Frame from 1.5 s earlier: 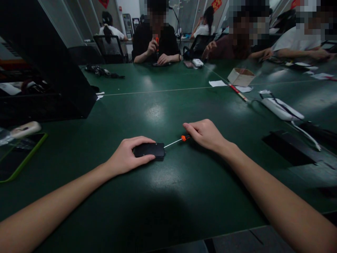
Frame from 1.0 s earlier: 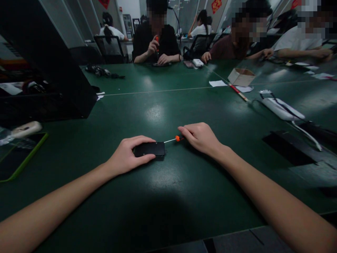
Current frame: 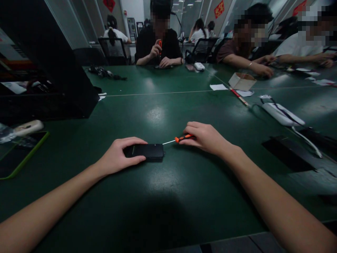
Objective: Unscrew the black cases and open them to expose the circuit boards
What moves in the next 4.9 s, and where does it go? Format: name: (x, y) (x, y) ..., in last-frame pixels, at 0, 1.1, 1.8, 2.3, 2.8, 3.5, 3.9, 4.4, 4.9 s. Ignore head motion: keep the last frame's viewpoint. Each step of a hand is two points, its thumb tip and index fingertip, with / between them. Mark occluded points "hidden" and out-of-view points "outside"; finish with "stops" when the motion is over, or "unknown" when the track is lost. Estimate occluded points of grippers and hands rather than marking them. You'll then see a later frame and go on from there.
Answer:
orange and black screwdriver: (179, 140) (169, 145) (167, 147) (168, 149) (169, 148) (167, 144) (150, 168) stops
black case body with green circuit board: (147, 155) (149, 159) (149, 160) (151, 162) (152, 163) (152, 161) (151, 160) (183, 128) (244, 120)
flat black case lid: (147, 150) (149, 154) (148, 156) (149, 158) (151, 158) (129, 130) (131, 131) (134, 132) (152, 152)
left hand: (145, 159)/(147, 146) (147, 162)/(150, 148) (148, 165)/(150, 149) (150, 167)/(153, 151) (149, 165)/(152, 151) (122, 125)/(133, 138) (132, 133)/(132, 141) (134, 136)/(135, 140) (147, 152)/(149, 154)
right hand: (180, 144)/(186, 138) (169, 149)/(178, 145) (166, 150)/(172, 151) (167, 149)/(173, 151) (168, 151)/(175, 151) (167, 147)/(175, 146) (156, 165)/(156, 145) (181, 137)/(181, 118) (237, 121)/(247, 116)

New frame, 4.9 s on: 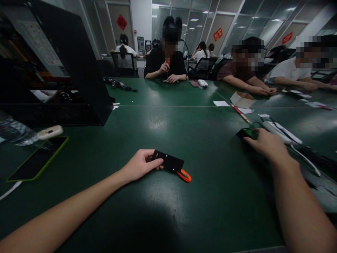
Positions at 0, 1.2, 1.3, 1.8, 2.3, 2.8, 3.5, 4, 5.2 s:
orange and black screwdriver: (181, 174) (181, 174) (181, 174) (181, 174) (181, 174) (181, 174) (181, 174) (181, 174) (188, 144)
flat black case lid: (168, 162) (258, 130) (257, 129) (253, 133) (250, 134) (248, 134) (249, 135) (252, 137) hidden
closed black case: hidden hidden hidden hidden hidden hidden hidden (289, 169) (163, 169)
left hand: (164, 161)/(165, 163) (164, 162)/(167, 164) (164, 162)/(167, 164) (163, 163)/(166, 165) (164, 163)/(166, 166) (164, 163)/(166, 165) (163, 161)/(165, 164) (162, 173)/(172, 169) (169, 175)/(171, 163)
right hand: (242, 136)/(251, 132) (255, 131)/(262, 130) (255, 132)/(261, 132) (254, 136)/(258, 136) (250, 135)/(254, 130) (246, 138)/(245, 128) (247, 135)/(253, 126) (284, 170)/(300, 175) (188, 146)/(188, 145)

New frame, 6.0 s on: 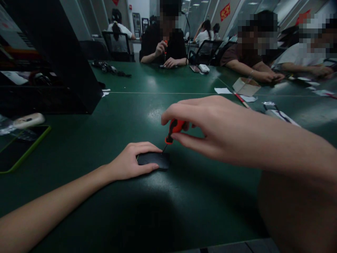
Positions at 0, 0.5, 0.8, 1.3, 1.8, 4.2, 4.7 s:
orange and black screwdriver: (171, 136) (164, 132) (166, 136) (169, 137) (174, 135) (166, 135) (167, 133)
left hand: (159, 166)/(164, 153) (157, 165)/(161, 149) (158, 148)/(164, 133) (168, 146)/(172, 139) (180, 142)/(179, 139) (184, 141)/(174, 146) (183, 142)/(176, 146)
right hand: (176, 133)/(167, 131) (168, 130)/(152, 130) (168, 131)/(154, 134) (167, 120)/(169, 124) (173, 122)/(172, 116) unknown

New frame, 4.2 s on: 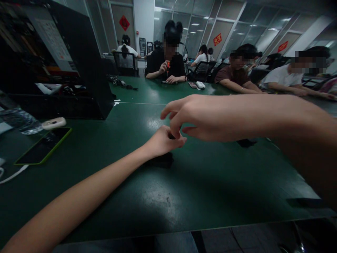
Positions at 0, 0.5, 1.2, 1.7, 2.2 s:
orange and black screwdriver: (172, 136) (173, 133) (170, 136) (169, 141) (167, 142)
left hand: (186, 141)/(178, 144) (184, 142)/(179, 145) (158, 164)/(162, 146) (159, 166)/(162, 153) (159, 165)/(163, 152)

